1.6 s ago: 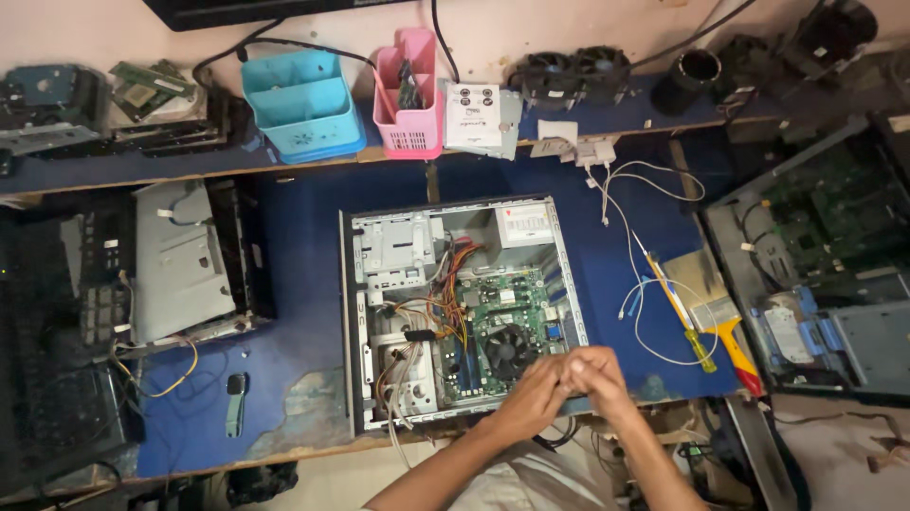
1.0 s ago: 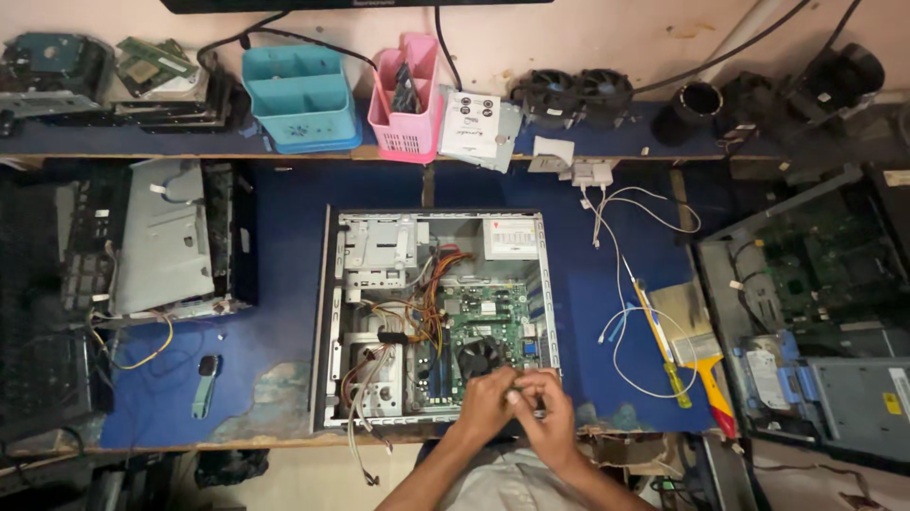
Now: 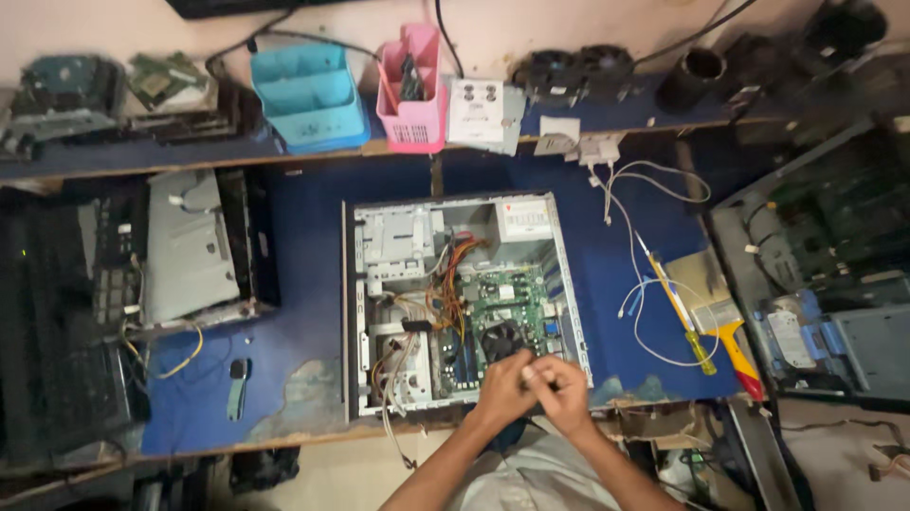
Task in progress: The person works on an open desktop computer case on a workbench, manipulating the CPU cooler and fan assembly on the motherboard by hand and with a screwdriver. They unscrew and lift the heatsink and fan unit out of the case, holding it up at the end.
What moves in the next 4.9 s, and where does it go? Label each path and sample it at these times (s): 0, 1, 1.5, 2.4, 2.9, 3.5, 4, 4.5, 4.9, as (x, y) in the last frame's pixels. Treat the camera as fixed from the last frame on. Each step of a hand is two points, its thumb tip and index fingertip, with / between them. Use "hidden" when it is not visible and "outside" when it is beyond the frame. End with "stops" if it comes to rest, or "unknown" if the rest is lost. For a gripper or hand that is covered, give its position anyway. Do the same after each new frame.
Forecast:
green-handled screwdriver: (528, 379) (541, 363) (542, 363) (546, 362) (548, 370) (547, 366) (545, 369) (550, 371) (558, 352)
left hand: (541, 376)/(532, 369) (555, 365)/(553, 353) (551, 364)/(547, 351) (549, 367)/(555, 344) (564, 371)/(562, 362) (564, 368)/(558, 355) (559, 369)/(558, 358) (550, 371)/(547, 362) (558, 363)/(556, 346)
right hand: (524, 365)/(525, 371) (535, 331)/(530, 348) (539, 324)/(532, 333) (547, 372)/(546, 353) (535, 334)/(550, 354) (539, 337)/(537, 350) (545, 341)/(537, 356) (534, 342)/(541, 351) (538, 349)/(555, 333)

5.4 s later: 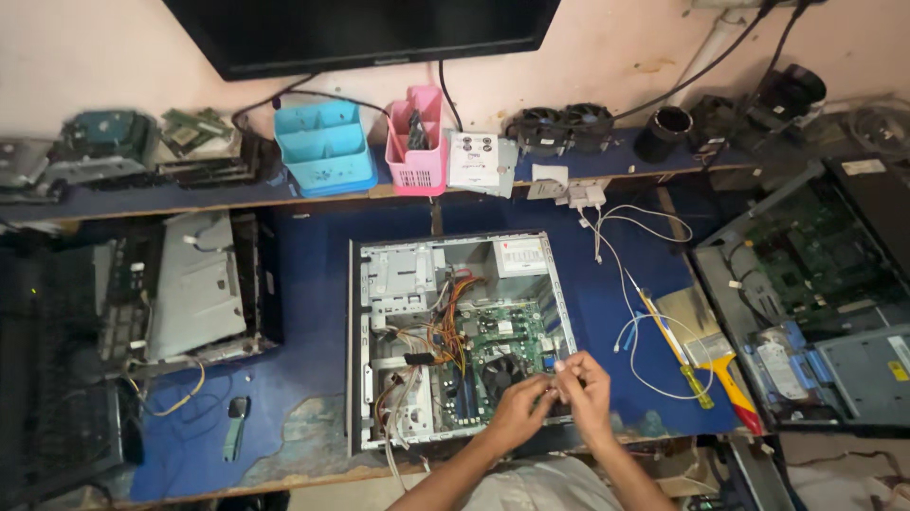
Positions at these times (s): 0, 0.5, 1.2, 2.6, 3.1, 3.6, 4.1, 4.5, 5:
green-handled screwdriver: (547, 387) (574, 387) (564, 391) (559, 395) (571, 392) (563, 381) (542, 394) (540, 395) (558, 385)
right hand: (559, 356)/(563, 368) (562, 381)/(571, 368) (548, 383)/(559, 378) (549, 373)/(559, 379) (560, 385)/(566, 378) (550, 364)/(558, 355) (543, 355)/(542, 357) (542, 369)/(544, 379) (539, 384)/(564, 353)

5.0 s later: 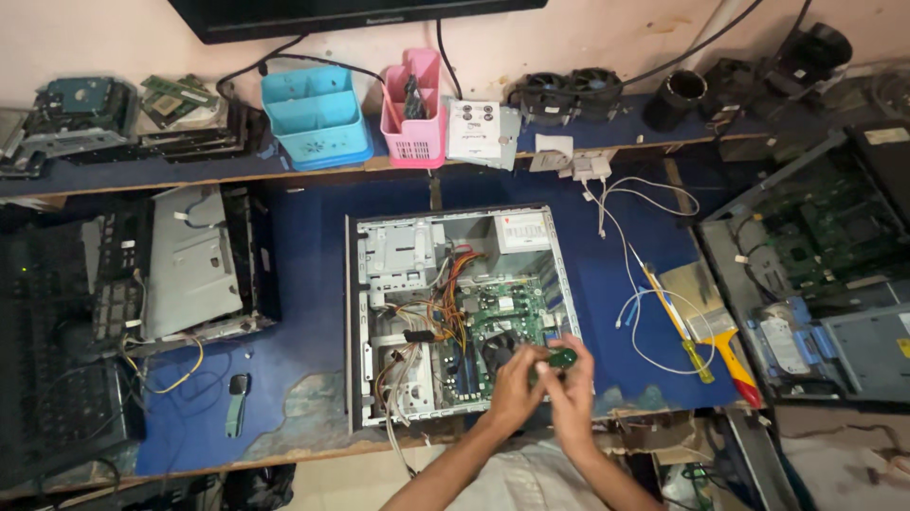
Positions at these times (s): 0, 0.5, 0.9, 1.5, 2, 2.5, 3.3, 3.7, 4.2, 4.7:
green-handled screwdriver: (559, 359) (542, 364) (564, 367) (567, 358) (550, 368) (547, 390) (565, 364) (550, 370) (560, 363) (556, 372)
left hand: (548, 369)/(546, 356) (554, 370)/(548, 347) (549, 377)/(547, 366) (554, 370)/(555, 354) (561, 375)/(557, 364) (563, 386)/(558, 363) (567, 371)/(567, 353) (563, 376)/(562, 356) (566, 377)/(562, 361) (571, 390)/(570, 381)
right hand: (539, 359)/(565, 328) (543, 345)/(538, 346) (537, 361)/(560, 345) (551, 353)/(562, 336) (549, 331)/(551, 336) (534, 377)/(529, 385) (575, 380)/(577, 354) (572, 370)/(575, 362) (572, 368)/(587, 367) (569, 385)/(575, 366)

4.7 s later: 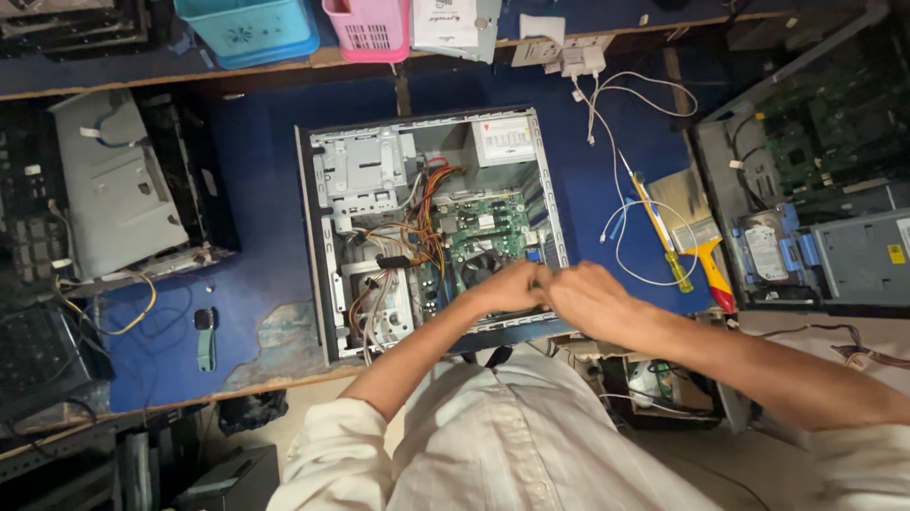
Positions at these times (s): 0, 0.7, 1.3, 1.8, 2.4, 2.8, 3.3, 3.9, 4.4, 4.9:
green-handled screwdriver: (536, 287) (532, 292) (536, 281) (527, 304) (526, 300) (535, 268) (530, 280) (524, 293) (545, 295) (551, 275)
left hand: (550, 303)/(550, 295) (549, 304)/(551, 292) (552, 288)/(554, 282) (547, 309)/(549, 281) (548, 291)/(542, 272) (543, 279)/(537, 264) (527, 283)/(528, 275) (541, 292)/(537, 275) (552, 313)/(555, 290) (536, 291)/(538, 275)
right hand: (549, 299)/(555, 281) (544, 307)/(537, 288) (563, 296)/(538, 270) (515, 268)/(511, 278) (509, 254)/(510, 253) (481, 292)/(495, 261) (523, 260)/(507, 277) (503, 271)/(504, 284) (517, 283)/(522, 277) (533, 261)/(538, 242)

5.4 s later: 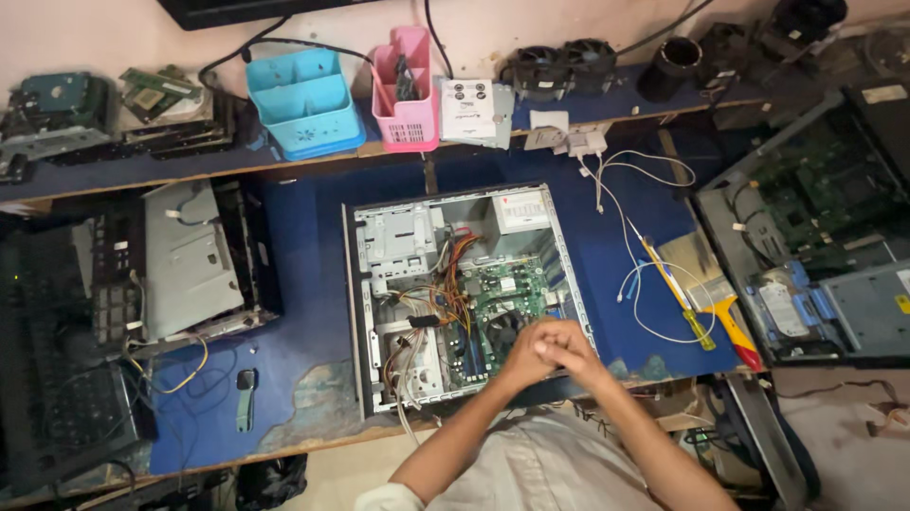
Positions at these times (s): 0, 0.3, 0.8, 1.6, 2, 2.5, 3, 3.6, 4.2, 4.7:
green-handled screwdriver: (558, 334) (550, 332) (551, 329) (550, 348) (549, 356) (571, 335) (564, 328) (563, 330) hidden hidden
left hand: (564, 347)/(561, 331) (577, 333)/(567, 320) (562, 351)/(558, 330) (567, 352)/(564, 341) (562, 358)/(563, 338) (574, 344)/(571, 337) (572, 343)/(568, 333) (576, 342)/(564, 311) (515, 365)/(513, 314) (512, 366)/(514, 327)
right hand: (529, 332)/(527, 337) (528, 340)/(542, 307) (529, 333)/(527, 343) (510, 357)/(523, 322) (526, 361)/(535, 342) (556, 318)/(562, 318) (546, 316)/(561, 305) (541, 338)/(564, 310) (565, 304)/(563, 327) (611, 314)/(603, 330)

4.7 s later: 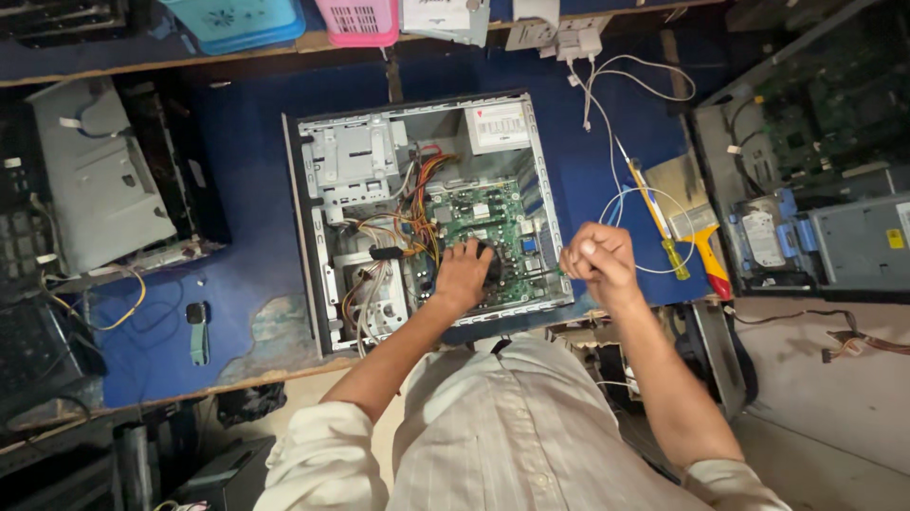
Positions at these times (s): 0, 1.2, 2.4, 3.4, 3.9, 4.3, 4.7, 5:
left hand: (485, 291)/(488, 252) (467, 254)/(467, 244) (482, 286)/(489, 272) (489, 279)/(493, 261) (494, 287)/(495, 276) (502, 280)/(497, 267) (486, 292)/(483, 279) (491, 290)/(495, 269)
right hand: (587, 243)/(578, 259) (525, 289)/(521, 296) (457, 295)/(464, 302) (458, 283)/(462, 270) (449, 289)/(451, 296) (434, 330)/(440, 318) (442, 330)/(442, 322) (471, 303)/(479, 273)

